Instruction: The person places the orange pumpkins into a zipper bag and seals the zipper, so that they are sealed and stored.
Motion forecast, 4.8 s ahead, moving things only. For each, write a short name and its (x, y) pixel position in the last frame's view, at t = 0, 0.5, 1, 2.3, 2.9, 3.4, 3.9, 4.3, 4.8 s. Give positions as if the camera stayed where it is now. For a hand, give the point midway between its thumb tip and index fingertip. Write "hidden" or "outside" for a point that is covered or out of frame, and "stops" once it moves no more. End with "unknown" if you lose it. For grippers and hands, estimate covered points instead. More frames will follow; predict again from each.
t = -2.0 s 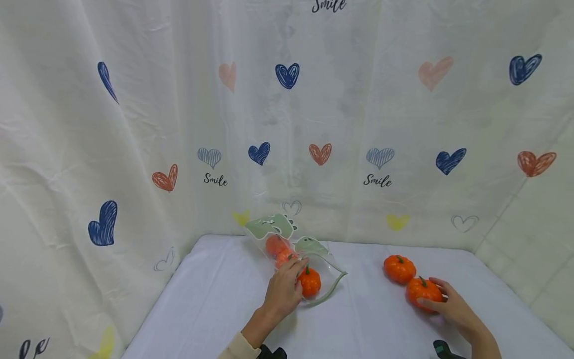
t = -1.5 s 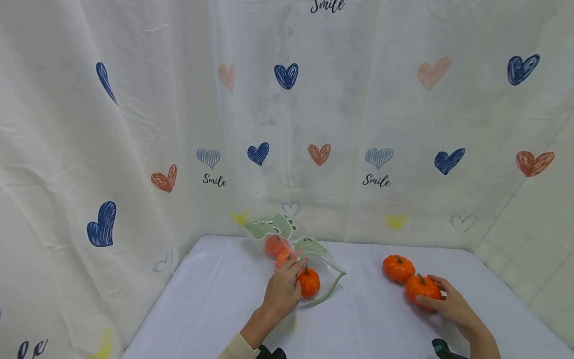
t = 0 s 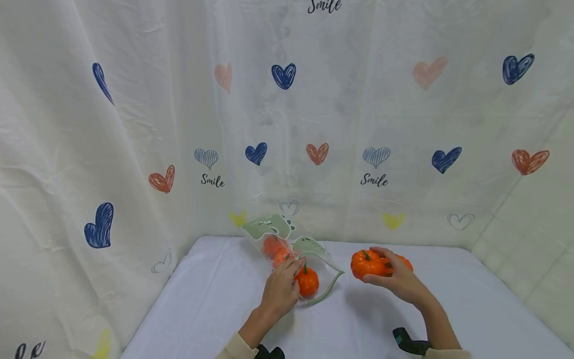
small orange pumpkin: (369, 264) (344, 271) (327, 278) (331, 273) (327, 275) (326, 271) (323, 269) (322, 268) (317, 269)
right hand: (376, 263) (351, 269) (336, 277) (342, 274) (336, 277) (338, 273) (337, 272) (341, 269) (337, 279)

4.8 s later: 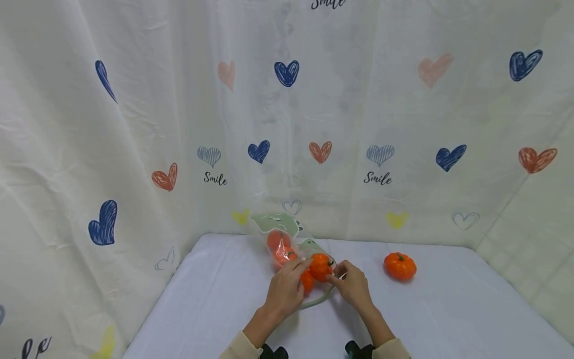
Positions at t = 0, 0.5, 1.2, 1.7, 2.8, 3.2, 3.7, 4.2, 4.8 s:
small orange pumpkin: (400, 266) (400, 266) (400, 266) (400, 266) (400, 266) (399, 269) (382, 269) (366, 269) (345, 278)
left hand: (316, 271) (312, 270) (306, 268) (304, 271) (313, 274) stops
right hand: (341, 278) (341, 270) (399, 257) (422, 266) (413, 263) (411, 265) (393, 266) (375, 269) (354, 276)

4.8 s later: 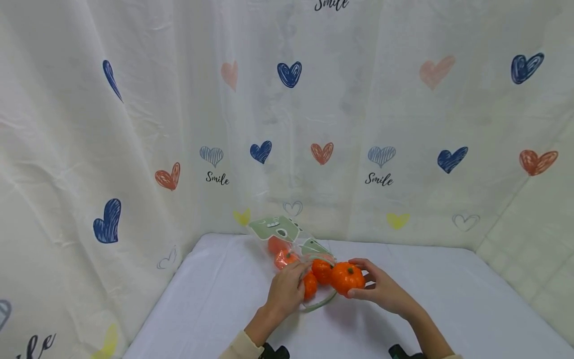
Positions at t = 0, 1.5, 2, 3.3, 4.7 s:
small orange pumpkin: (347, 278) (333, 281) (328, 279) (324, 266) (324, 266)
left hand: (315, 273) (320, 274) (321, 274) (324, 275) (333, 294)
right hand: (355, 277) (345, 286) (344, 287) (347, 276) (353, 267)

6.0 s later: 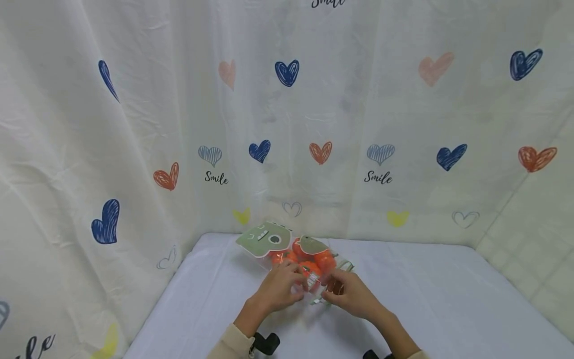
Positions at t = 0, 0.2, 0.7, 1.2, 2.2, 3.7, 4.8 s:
left hand: (312, 294) (313, 291) (312, 288) (318, 288) (320, 284) (318, 279) (311, 271)
right hand: (330, 293) (325, 300) (326, 293) (331, 285) (335, 284) (348, 286) (354, 284)

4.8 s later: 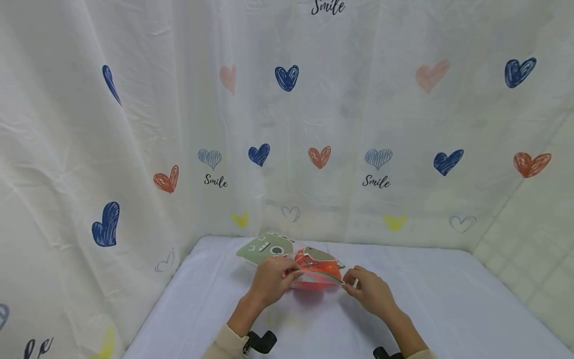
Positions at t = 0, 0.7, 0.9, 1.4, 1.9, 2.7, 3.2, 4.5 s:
left hand: (310, 274) (305, 270) (304, 269) (301, 266) (298, 263) (293, 259) (291, 258) (313, 276)

